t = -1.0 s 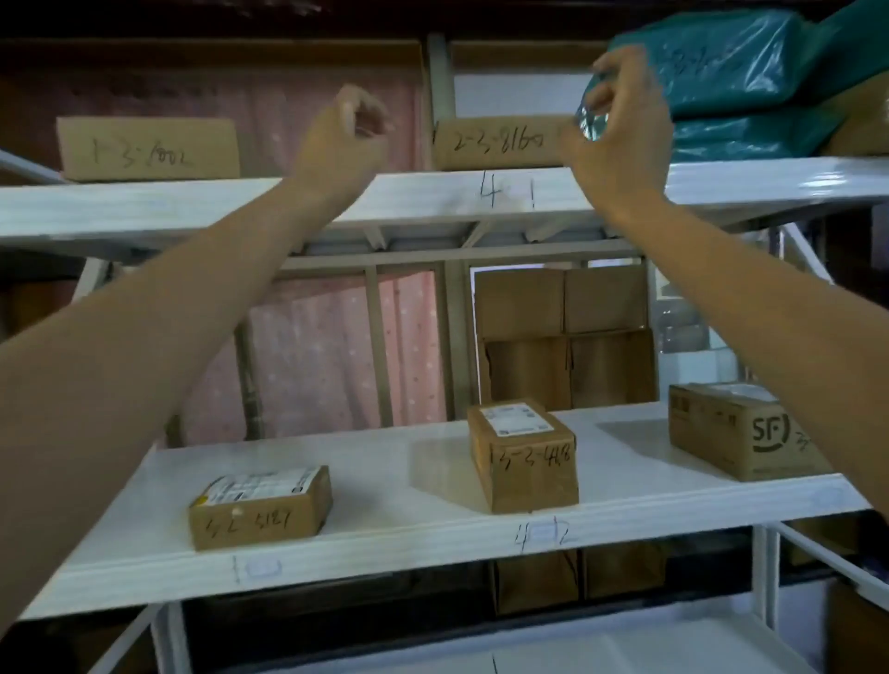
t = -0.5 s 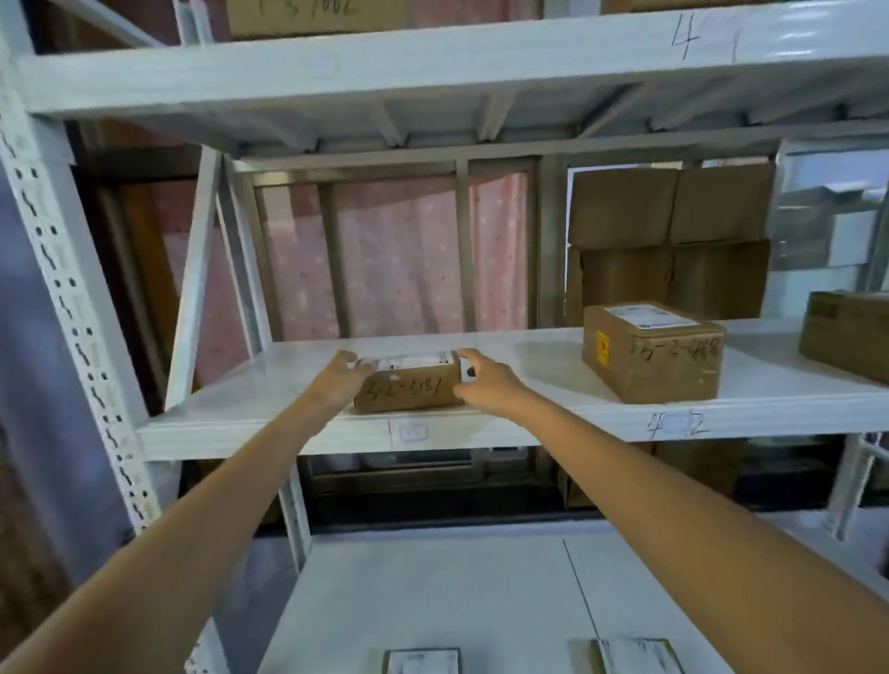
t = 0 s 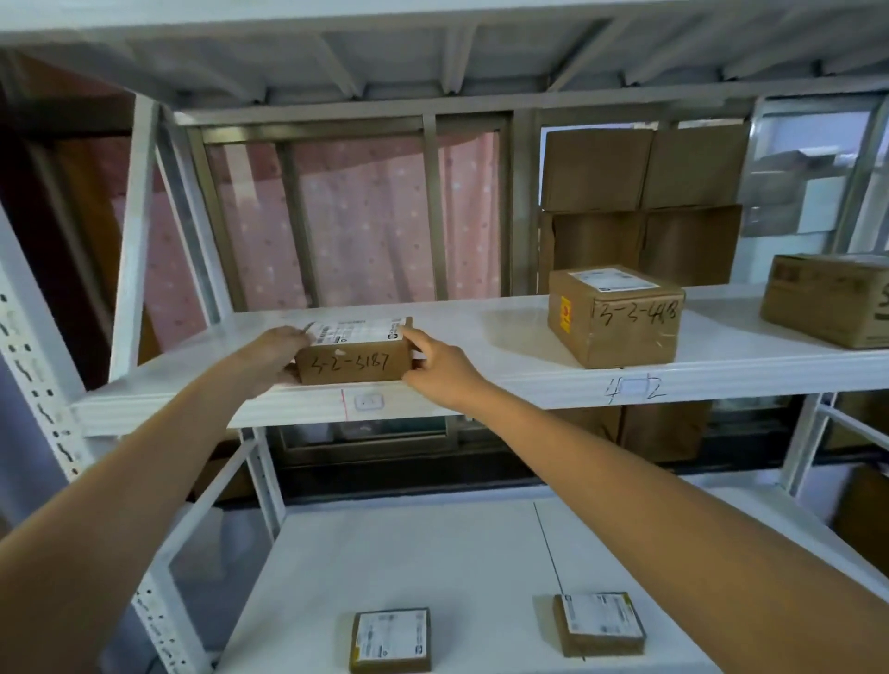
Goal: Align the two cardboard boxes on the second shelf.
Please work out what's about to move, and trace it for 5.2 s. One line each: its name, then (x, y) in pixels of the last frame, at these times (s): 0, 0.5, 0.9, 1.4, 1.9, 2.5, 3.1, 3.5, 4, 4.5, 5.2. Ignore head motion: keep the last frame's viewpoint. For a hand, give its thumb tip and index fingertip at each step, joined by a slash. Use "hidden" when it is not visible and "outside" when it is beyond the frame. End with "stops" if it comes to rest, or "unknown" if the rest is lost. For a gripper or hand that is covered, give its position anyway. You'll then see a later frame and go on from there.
cardboard box marked 3-3-418: (615, 317) (615, 317) (608, 317) (564, 320) (564, 320) (564, 320) hidden hidden hidden hidden hidden
large SF cardboard box: (833, 299) (833, 299) (833, 299) (833, 299) (864, 302) (841, 324) hidden hidden hidden hidden hidden
left hand: (315, 334)/(321, 342) (329, 262)/(315, 261) (593, 292)/(567, 299) (783, 243)/(766, 227) outside/(872, 267) (618, 608)/(616, 599) (565, 624)/(550, 598) (561, 628)/(547, 600) (560, 628)/(545, 600) (440, 597)/(433, 579) (364, 643)/(356, 630)
right hand: (406, 377)/(399, 323) (455, 323)/(453, 266) (670, 294)/(666, 278) outside outside (706, 617)/(699, 596) (629, 622)/(618, 597) (629, 631)/(618, 605) (627, 632)/(615, 606) (537, 598)/(529, 573) (425, 643)/(422, 613)

